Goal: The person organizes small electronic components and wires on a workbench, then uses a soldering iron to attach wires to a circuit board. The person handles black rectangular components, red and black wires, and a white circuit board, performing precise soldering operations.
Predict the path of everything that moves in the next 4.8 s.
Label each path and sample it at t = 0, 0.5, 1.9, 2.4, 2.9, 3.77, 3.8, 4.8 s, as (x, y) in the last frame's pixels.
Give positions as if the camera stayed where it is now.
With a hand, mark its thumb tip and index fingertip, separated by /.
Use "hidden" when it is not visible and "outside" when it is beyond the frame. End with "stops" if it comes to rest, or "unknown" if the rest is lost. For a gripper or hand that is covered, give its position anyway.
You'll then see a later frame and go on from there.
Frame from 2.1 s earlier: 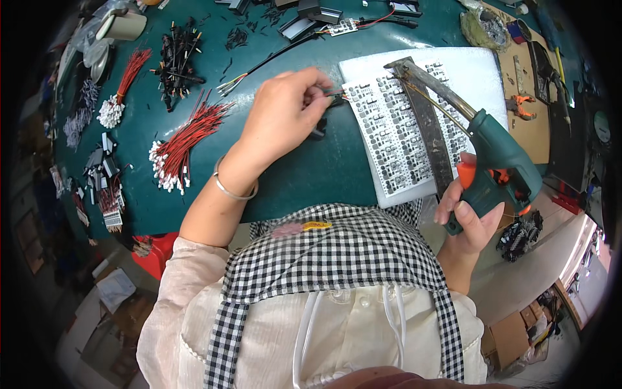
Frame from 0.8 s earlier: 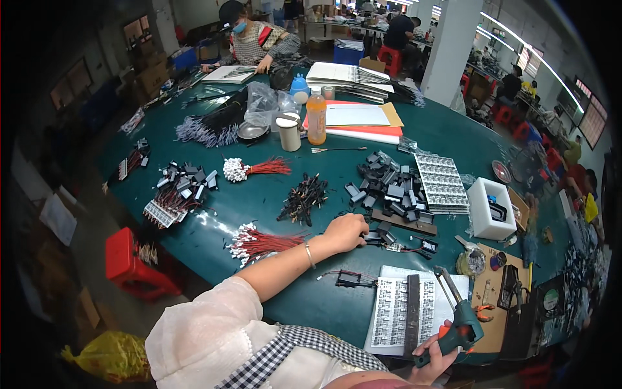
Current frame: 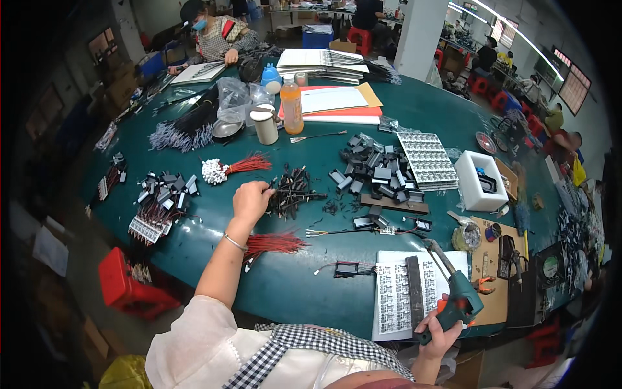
green soldering gun: (461, 290) (460, 289) (453, 258) (450, 260) (446, 264) (444, 264) (444, 264) (447, 277)
short black connector cable: (273, 187) (323, 207) (400, 291) (400, 294) (398, 293) (398, 296) (398, 296) (399, 291)
left hand: (272, 190)/(265, 187) (328, 205)/(332, 203) (398, 291)/(406, 298) (396, 293)/(403, 301) (390, 293)/(402, 288) (397, 293)/(400, 304) (397, 294)/(400, 304) (394, 295)/(398, 286)
right hand: (434, 317)/(447, 296) (430, 316)/(446, 295) (413, 288)/(428, 266) (409, 293)/(425, 270) (406, 297)/(426, 274) (409, 296)/(422, 276) (409, 296)/(423, 274) (407, 293)/(417, 287)

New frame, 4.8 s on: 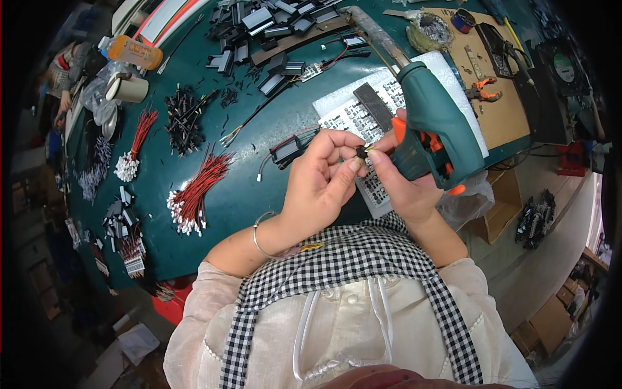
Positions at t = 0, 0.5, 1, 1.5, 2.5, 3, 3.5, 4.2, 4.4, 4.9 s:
green soldering gun: (426, 102) (421, 119) (421, 113) (412, 87) (443, 143) (437, 168) (427, 166) (425, 163) (435, 155) (447, 152)
short black connector cable: (361, 153) (359, 154) (359, 150) (367, 160) (313, 146) stops
left hand: (357, 161)/(358, 144) (359, 156)/(365, 150) (357, 153)/(363, 143) (366, 159)/(369, 154) (324, 141)/(320, 141) (324, 138)/(320, 136) stops
right hand: (373, 153)/(383, 137) (366, 154)/(376, 142) (369, 157)/(375, 144) (378, 155)/(395, 113) (414, 192)/(425, 155) (417, 219)/(425, 184) (411, 216)/(417, 190) (410, 214)/(416, 193) (417, 202)/(429, 169) (429, 200)/(439, 164)

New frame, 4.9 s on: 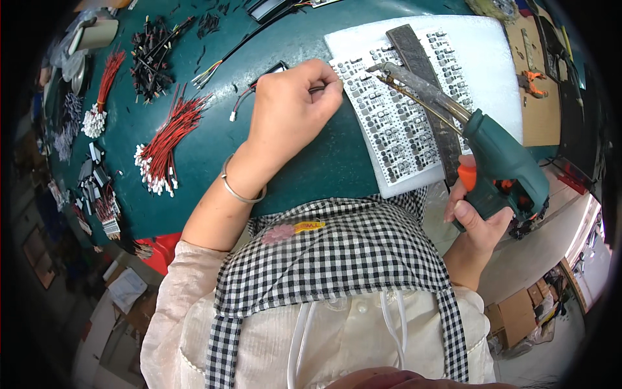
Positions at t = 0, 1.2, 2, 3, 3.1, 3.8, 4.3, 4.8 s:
green soldering gun: (492, 146) (487, 151) (472, 162) (458, 155) (458, 155) (476, 158) (484, 165) (471, 169)
short black connector cable: (318, 89) (328, 86) (330, 89) (328, 90) (328, 91) (331, 88) (323, 96) (332, 95)
left hand: (335, 85)/(331, 79) (330, 83)/(333, 81) (332, 96)/(333, 88) (335, 98)/(338, 86) (334, 97)/(337, 85) (333, 94)/(335, 81) (338, 97)/(332, 85) (338, 98)/(336, 89)
right hand: (458, 201)/(474, 153) (455, 204)/(471, 154) (435, 213)/(452, 172) (425, 208)/(441, 181) (428, 209)/(445, 178) (438, 214)/(462, 167) (447, 217)/(466, 174) (435, 221)/(450, 182)

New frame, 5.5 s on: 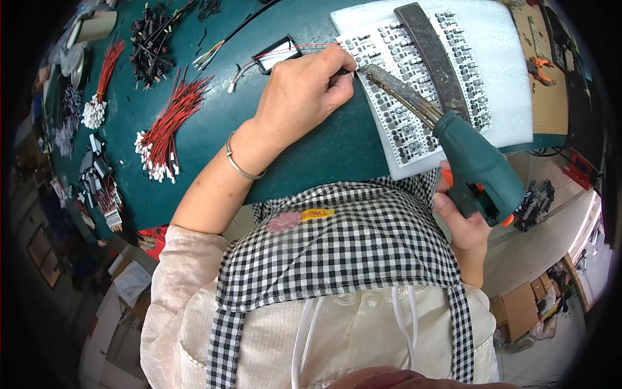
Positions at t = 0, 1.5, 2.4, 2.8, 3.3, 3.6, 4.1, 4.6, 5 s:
green soldering gun: (466, 149) (499, 153) (485, 155) (475, 157) (463, 154) (485, 154) (507, 146) (528, 150) (539, 149)
short black connector cable: (340, 73) (341, 77) (346, 78) (346, 79) (347, 78) (346, 79) (347, 77) (327, 78) (311, 89)
left hand: (346, 73)/(346, 68) (347, 78)/(349, 71) (348, 80)/(351, 70) (344, 80)/(347, 73) (345, 80)/(348, 72) (345, 80)/(350, 73) (341, 83)/(345, 72) (306, 89)/(310, 80) outside
right hand: (433, 197)/(443, 179) (459, 201)/(478, 156) (448, 204)/(464, 164) (439, 201)/(453, 173) (432, 195)/(441, 182) (444, 198)/(463, 164) (467, 192)/(482, 144) (485, 188)/(500, 142) (494, 185)/(508, 138)

